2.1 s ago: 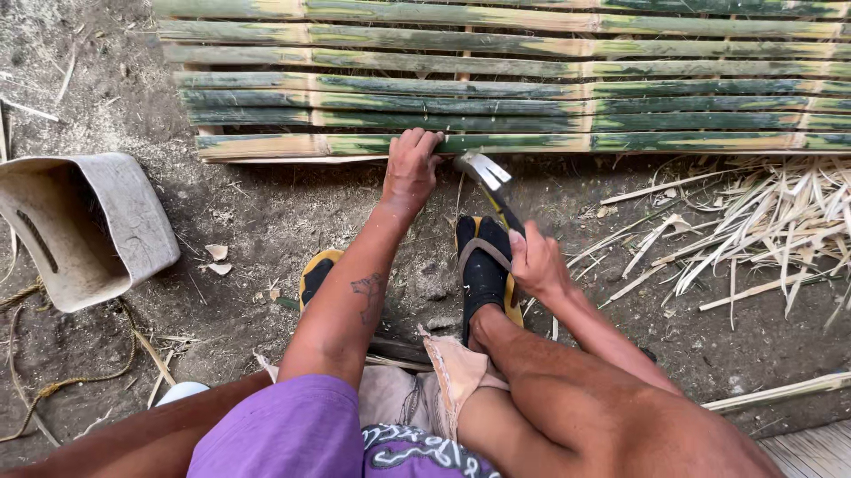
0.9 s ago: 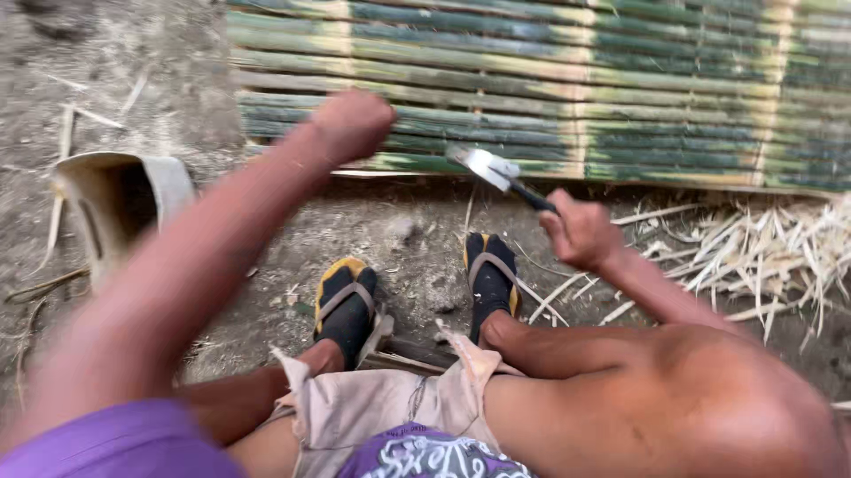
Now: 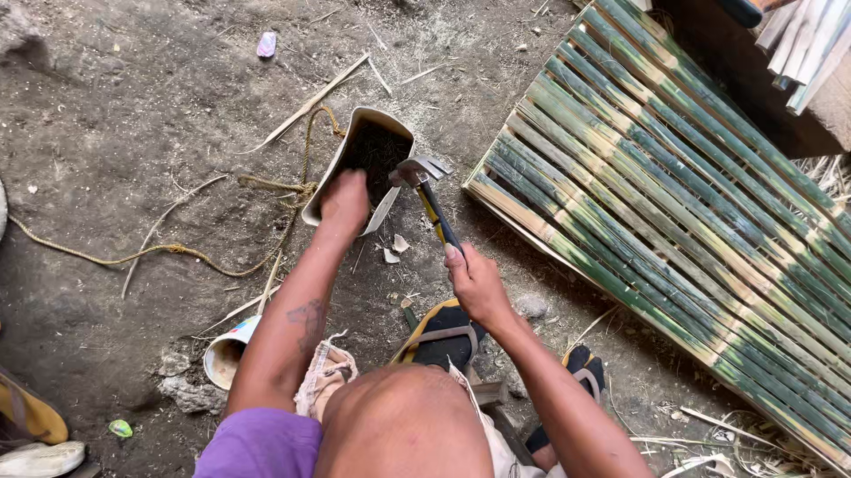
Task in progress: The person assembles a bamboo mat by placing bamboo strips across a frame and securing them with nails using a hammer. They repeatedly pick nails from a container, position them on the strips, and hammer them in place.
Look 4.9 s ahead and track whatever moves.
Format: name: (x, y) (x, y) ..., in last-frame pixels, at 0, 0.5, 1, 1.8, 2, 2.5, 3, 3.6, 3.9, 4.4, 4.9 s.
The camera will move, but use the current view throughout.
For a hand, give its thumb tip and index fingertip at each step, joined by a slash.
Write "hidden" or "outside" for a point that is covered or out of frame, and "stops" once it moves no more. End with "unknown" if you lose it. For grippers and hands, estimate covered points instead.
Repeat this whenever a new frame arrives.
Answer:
claw hammer with black and yellow handle: (429, 203) (433, 209) (517, 205) (522, 196) (547, 229) (557, 231) (542, 213) (589, 260) (543, 188) (436, 195) (504, 219)
left hand: (361, 185)/(363, 181) (371, 190)/(371, 189) (458, 162)/(451, 165) (484, 162)/(484, 155) (500, 182)/(498, 168) (505, 236)/(526, 185) (499, 215)/(524, 189) (499, 216)/(522, 190) (493, 228)/(510, 204) (375, 181)/(372, 179) (396, 169)/(398, 160)
right hand: (450, 250)/(452, 269) (449, 254)/(450, 270) (517, 246)/(520, 257) (524, 241)/(520, 256) (546, 263)/(542, 280) (557, 266)/(557, 283) (539, 262)/(535, 280) (566, 271)/(544, 271) (537, 237)/(534, 240) (457, 238)/(463, 245) (534, 260)/(545, 269)

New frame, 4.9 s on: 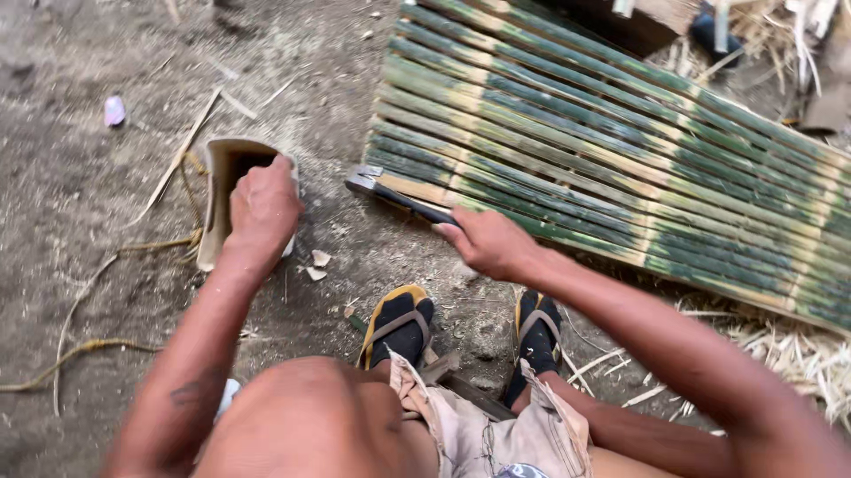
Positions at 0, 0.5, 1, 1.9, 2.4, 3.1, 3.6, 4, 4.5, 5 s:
claw hammer with black and yellow handle: (402, 200) (593, 240) (582, 259) (589, 249) (578, 240) (561, 203) (329, 198) (322, 209) (416, 157) (425, 160)
small metal nail: hidden hidden hidden hidden hidden hidden hidden (279, 200) (355, 143) (385, 144)
left hand: (286, 189)/(286, 180) (502, 186)/(507, 188) (537, 210)/(539, 205) (526, 206)/(530, 198) (525, 203)/(530, 196) (402, 156)/(399, 154) (279, 178)/(281, 171) (275, 202)/(278, 200) (359, 145)/(358, 131) (380, 143)/(379, 137)
right hand: (440, 228)/(459, 233) (614, 274)/(622, 290) (590, 295)/(586, 305) (595, 278)/(592, 289) (587, 276)/(579, 285) (597, 247)/(599, 255) (365, 229)/(381, 244) (351, 242)/(367, 257) (429, 195)/(441, 209) (441, 203)/(447, 221)

